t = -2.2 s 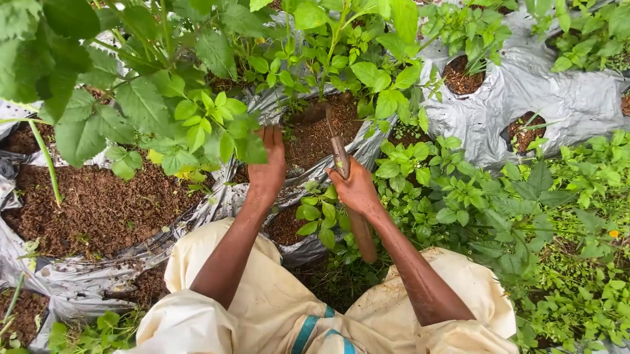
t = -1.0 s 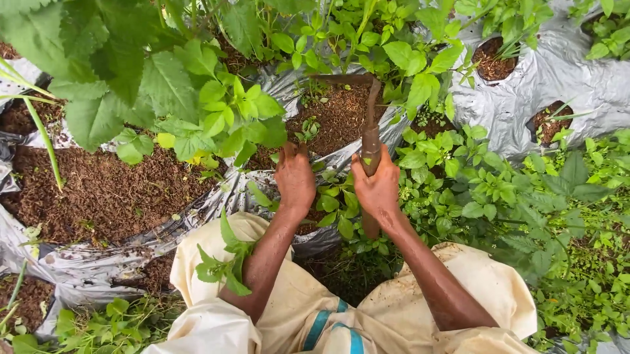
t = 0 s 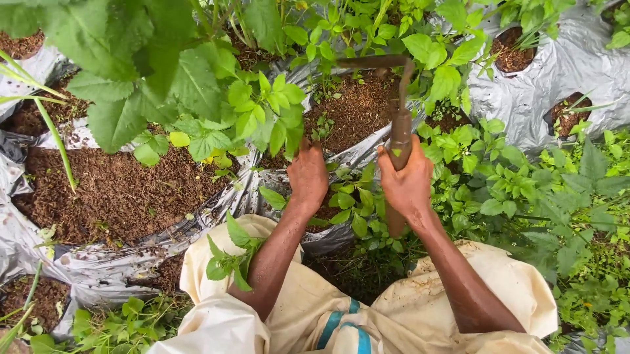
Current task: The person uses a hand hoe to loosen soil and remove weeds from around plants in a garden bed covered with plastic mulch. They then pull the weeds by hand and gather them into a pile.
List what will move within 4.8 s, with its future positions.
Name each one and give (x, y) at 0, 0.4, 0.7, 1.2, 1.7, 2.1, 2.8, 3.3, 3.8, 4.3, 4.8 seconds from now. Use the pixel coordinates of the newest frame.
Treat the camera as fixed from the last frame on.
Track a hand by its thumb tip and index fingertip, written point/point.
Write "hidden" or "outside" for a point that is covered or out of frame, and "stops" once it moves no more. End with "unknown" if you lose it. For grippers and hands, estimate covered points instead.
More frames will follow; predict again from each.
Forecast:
hand hoe with wooden handle: (401, 136) (403, 135) (401, 134) (383, 143) (363, 150) (364, 150) (370, 149) (381, 139) (405, 139) (365, 150) (389, 132)
leafy weed sprig: (236, 252) (238, 250) (237, 248) (237, 245) (236, 244) (234, 243) (235, 239) (235, 242) (235, 237) (234, 241) (223, 241)
right hand: (381, 155)/(388, 152) (382, 152)/(386, 148) (384, 149)/(389, 144) (369, 163)/(373, 155) (357, 171)/(360, 166) (361, 166)/(366, 161) (366, 172)/(369, 165) (377, 162)/(379, 157) (384, 152)/(388, 147) (362, 178)/(367, 171) (375, 150)/(383, 153)

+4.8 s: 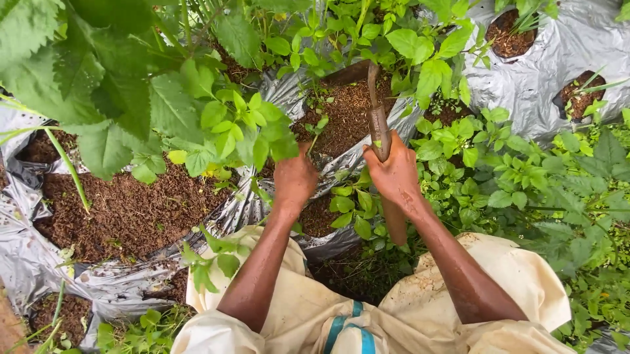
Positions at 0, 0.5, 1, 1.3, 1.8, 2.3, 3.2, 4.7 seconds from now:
hand hoe with wooden handle: (379, 131) (377, 137) (386, 133) (385, 138) (377, 138) (373, 134) (379, 133) (362, 147)
leafy weed sprig: (219, 254) (88, 262) (95, 318) stops
thin-stemmed weed with small leaves: hidden hidden hidden hidden hidden hidden (330, 208) (332, 190)
left hand: (306, 172)/(309, 149) (147, 261)/(153, 247) (324, 175)/(334, 163) (330, 102)/(330, 95) (272, 105)/(272, 111) (309, 146)/(309, 122) (351, 156)/(323, 134) (326, 150)/(315, 147)
right hand: (366, 151)/(375, 153) (363, 154)/(371, 150) (372, 152)/(378, 158) (371, 158)/(378, 163) (366, 158)/(372, 159) (360, 154)/(369, 155) (365, 145)/(375, 148) (350, 166)/(358, 168)

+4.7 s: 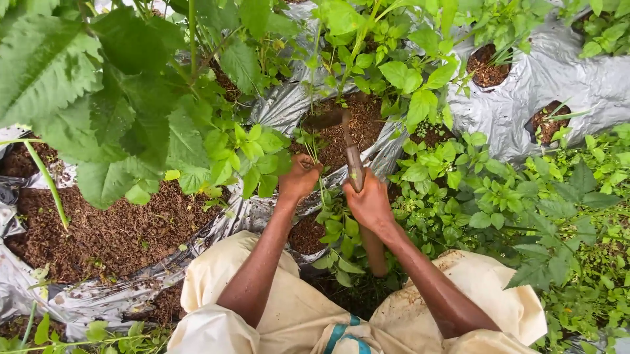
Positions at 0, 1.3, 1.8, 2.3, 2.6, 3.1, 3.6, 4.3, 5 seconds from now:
hand hoe with wooden handle: (355, 166) (365, 159) (365, 162) (378, 161) (381, 160) (382, 147) (367, 155) (370, 163) (304, 232)
thin-stemmed weed with small leaves: (325, 206) (325, 205) (318, 211) (317, 205) (316, 211) (306, 213) (311, 216) (324, 223) outside
left hand: (320, 167)/(308, 164) (321, 170)/(312, 169) (316, 172)/(310, 171) (313, 166)/(307, 164) (314, 169)/(306, 165) (317, 172)/(311, 168) (320, 174)/(317, 173) (316, 188)/(316, 181) (180, 325)/(184, 326)
right hand: (344, 184)/(352, 187) (352, 178)/(355, 174) (357, 183)/(358, 175) (359, 175)/(363, 169) (364, 170)/(367, 168) (363, 159)/(370, 158) (354, 165)/(360, 163) (356, 170)/(361, 168) (294, 250)/(294, 240)

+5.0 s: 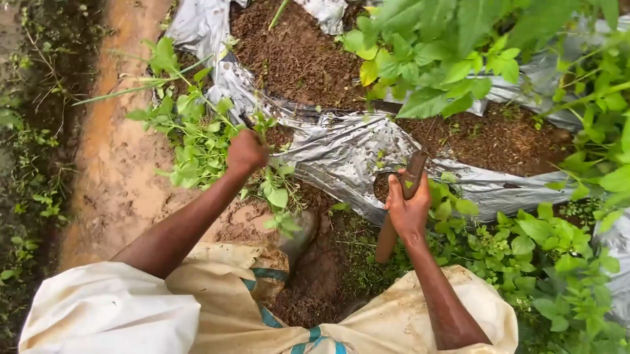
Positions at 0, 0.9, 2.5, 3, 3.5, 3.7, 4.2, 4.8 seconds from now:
hand hoe with wooden handle: (413, 173) (511, 208) (514, 200) (512, 200) (593, 181) (537, 176) (559, 185) (551, 185)
thin-stemmed weed with small leaves: (268, 172) (230, 157) hidden hidden hidden hidden hidden hidden
thick-stemmed weed with broad leaves: outside outside (468, 185) (458, 194) (441, 194) (445, 185) (447, 187) (450, 192)
left hand: (269, 149)/(269, 153) (414, 203)/(396, 193) (477, 140)/(472, 138) (496, 164)/(506, 133) (482, 159)/(495, 144) (482, 158)/(496, 145) (481, 159)/(499, 147) (482, 162)/(493, 151)
right hand: (394, 177)/(399, 172) (492, 201)/(502, 196) (493, 197)/(492, 197) (491, 196)/(486, 202) (562, 167)/(561, 173) (509, 181)/(514, 190) (531, 187)/(541, 188) (531, 191)/(535, 192)

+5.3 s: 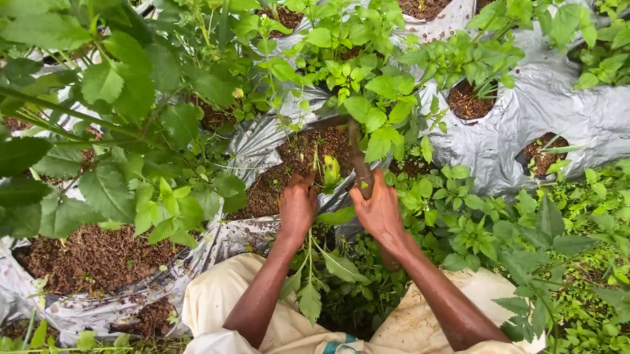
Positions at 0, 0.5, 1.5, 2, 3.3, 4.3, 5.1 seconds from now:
thick-stemmed weed with broad leaves: (311, 239) (309, 240) (307, 241) (307, 241) (306, 244) (261, 222) outside
left hand: (315, 190)/(315, 175) (314, 190)/(316, 176) (313, 191)/(314, 175) (313, 192)/(314, 176) (312, 194)/(313, 178) (269, 188)/(285, 167) (227, 263)/(221, 252)

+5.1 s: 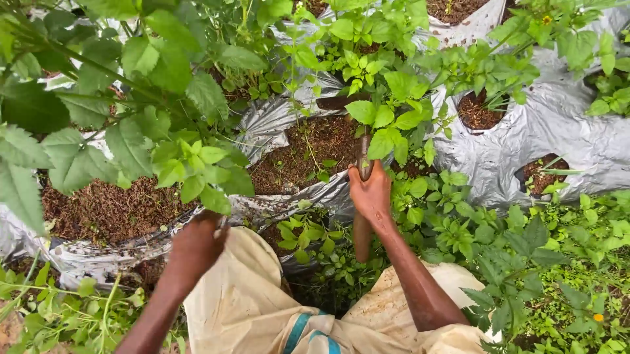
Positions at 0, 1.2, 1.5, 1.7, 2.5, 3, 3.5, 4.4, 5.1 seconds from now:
hand hoe with wooden handle: (365, 161) (345, 162) (341, 166) (341, 169) (336, 172) (331, 175) (347, 174) (340, 173) (347, 174)
small weed seedling: hidden (243, 200) (250, 220) (256, 228) (247, 231) stops
left hand: (225, 229)/(220, 219) (294, 164)/(296, 150) (301, 166)/(302, 151) (301, 167)/(302, 151) (303, 171)/(302, 155) (306, 172)/(305, 156) (307, 172)/(307, 157) (301, 175)/(305, 162) (301, 177)/(306, 164)
right hand: (354, 172)/(357, 175) (334, 175)/(341, 175) (334, 180)/(341, 179) (335, 182)/(343, 177) (330, 188)/(336, 184) (329, 194)/(335, 190) (335, 190)/(341, 186) stops

